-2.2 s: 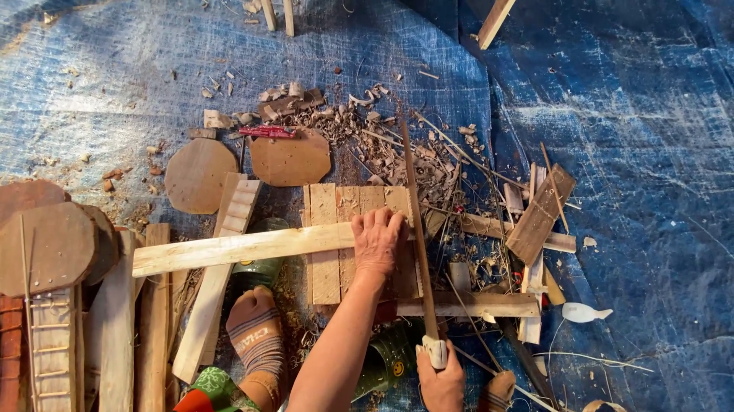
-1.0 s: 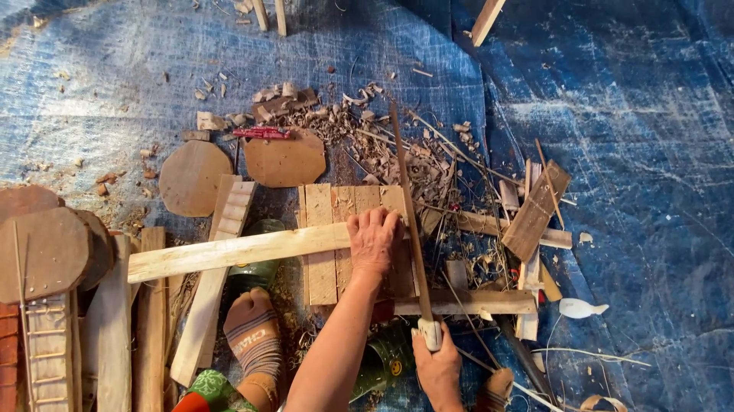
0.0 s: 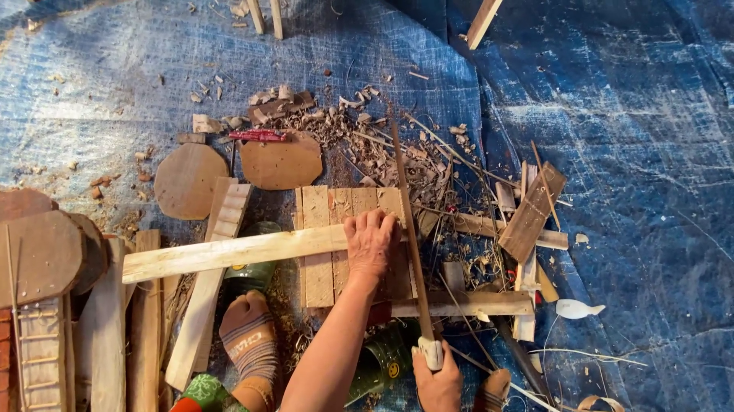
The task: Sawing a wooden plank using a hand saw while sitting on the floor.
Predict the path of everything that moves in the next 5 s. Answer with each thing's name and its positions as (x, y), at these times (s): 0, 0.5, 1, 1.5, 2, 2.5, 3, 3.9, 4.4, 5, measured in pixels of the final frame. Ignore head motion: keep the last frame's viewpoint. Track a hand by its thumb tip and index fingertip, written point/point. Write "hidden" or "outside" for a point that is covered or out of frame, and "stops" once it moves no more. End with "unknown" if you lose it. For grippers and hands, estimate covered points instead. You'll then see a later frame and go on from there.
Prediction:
hand saw with pale handle: (412, 245) (412, 234) (411, 238) (412, 235) (414, 245) (405, 238) (430, 242) (410, 245) (409, 244) (408, 239)
left hand: (382, 231)/(392, 214) (381, 228)/(392, 213) (382, 230)/(394, 214) (385, 229)/(393, 214) (386, 228)/(394, 210) (357, 232)/(371, 220) (360, 229)/(376, 215) (359, 227)/(382, 209) (358, 228)/(381, 210) (359, 229)/(379, 216)
right hand: (416, 351)/(432, 341) (415, 343)/(431, 334) (414, 340)/(424, 334) (412, 339)/(425, 332) (412, 348)/(422, 343) (410, 344)/(419, 333) (425, 353)/(434, 345) (420, 356)/(431, 346) (418, 354)/(432, 341) (415, 346)/(425, 337)

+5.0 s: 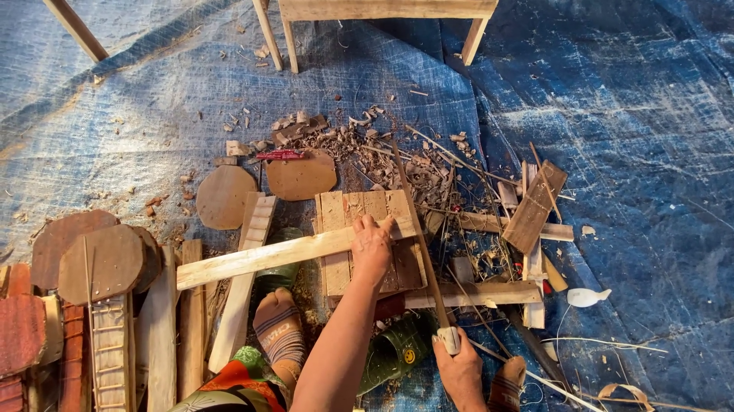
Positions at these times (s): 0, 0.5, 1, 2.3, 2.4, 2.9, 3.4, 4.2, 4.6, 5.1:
hand saw with pale handle: (422, 243) (418, 234) (418, 229) (420, 236) (419, 233) (418, 237) (416, 232) (426, 259) (419, 235) (417, 229)
right hand: (436, 342)/(446, 334) (434, 335)/(443, 326) (432, 330)/(438, 325) (435, 335)/(441, 329) (435, 333)/(445, 325) (433, 334)/(444, 325) (431, 325)/(444, 317) (439, 355)/(455, 344) (431, 330)/(439, 324) (427, 322)/(434, 314)

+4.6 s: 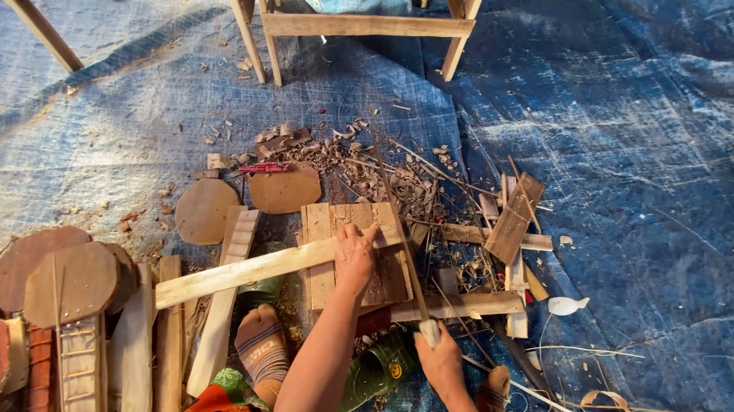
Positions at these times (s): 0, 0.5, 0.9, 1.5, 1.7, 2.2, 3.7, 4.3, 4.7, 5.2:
hand saw with pale handle: (405, 244) (403, 238) (410, 259) (405, 247) (409, 252) (407, 250) (413, 259) (410, 248) stops
right hand: (419, 340)/(427, 333) (415, 331)/(421, 323) (420, 361)/(431, 352) (415, 343)/(424, 330) (417, 353)/(425, 345) (419, 351)/(428, 340) (426, 363)/(436, 352) (422, 349)/(430, 340) stops

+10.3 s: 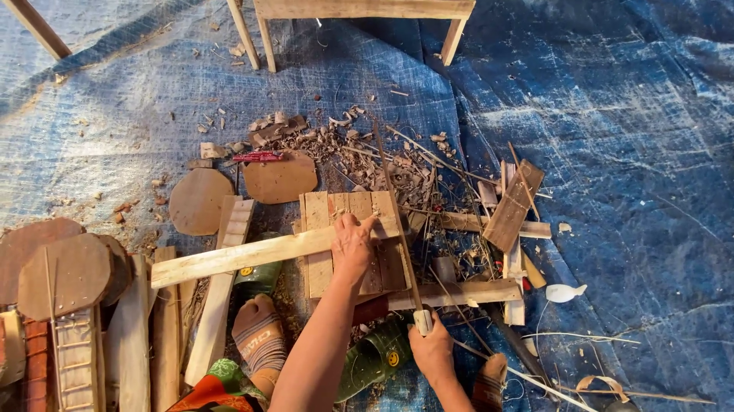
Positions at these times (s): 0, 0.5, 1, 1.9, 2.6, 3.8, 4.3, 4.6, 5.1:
hand saw with pale handle: (400, 229) (399, 233) (406, 248) (407, 258) (424, 256) (394, 256) (394, 256) (388, 244) (389, 247)
left hand: (362, 227)/(375, 225) (360, 231)/(374, 230) (362, 233)/(377, 230) (368, 234)/(378, 234) (351, 238)/(373, 219) (352, 233)/(372, 218) (354, 230)/(370, 217) (352, 232)/(369, 217) (349, 235)/(369, 216)
right hand: (411, 330)/(420, 317) (411, 336)/(419, 327) (414, 352)/(424, 341) (410, 362)/(426, 351) (430, 360)/(438, 357) (411, 358)/(423, 352) (410, 358)/(423, 353) (406, 345)/(415, 344) (407, 348)/(415, 345)

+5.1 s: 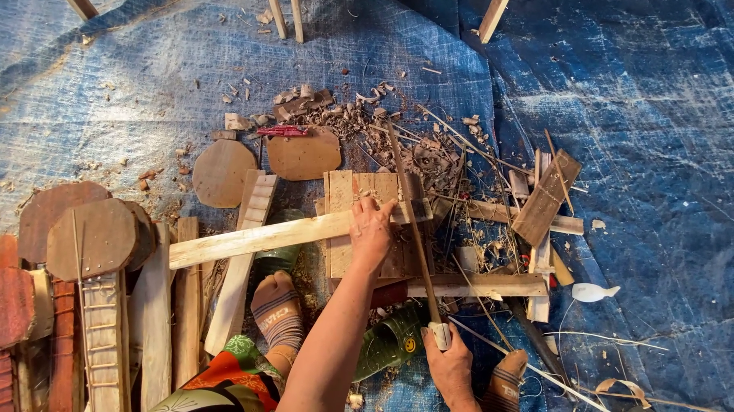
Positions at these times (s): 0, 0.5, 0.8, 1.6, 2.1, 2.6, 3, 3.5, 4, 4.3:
hand saw with pale handle: (415, 231) (417, 229) (417, 226) (415, 231) (412, 219) (411, 215) (415, 220) (414, 221) (411, 217) (416, 237)
right hand: (426, 334)/(435, 332) (427, 334)/(436, 333) (426, 329)/(433, 329) (423, 328)/(432, 328) (422, 319)/(430, 321) (421, 315)/(429, 316) (422, 320)/(430, 321) (421, 318)/(429, 318) (421, 317)/(429, 317) (422, 335)/(429, 335)

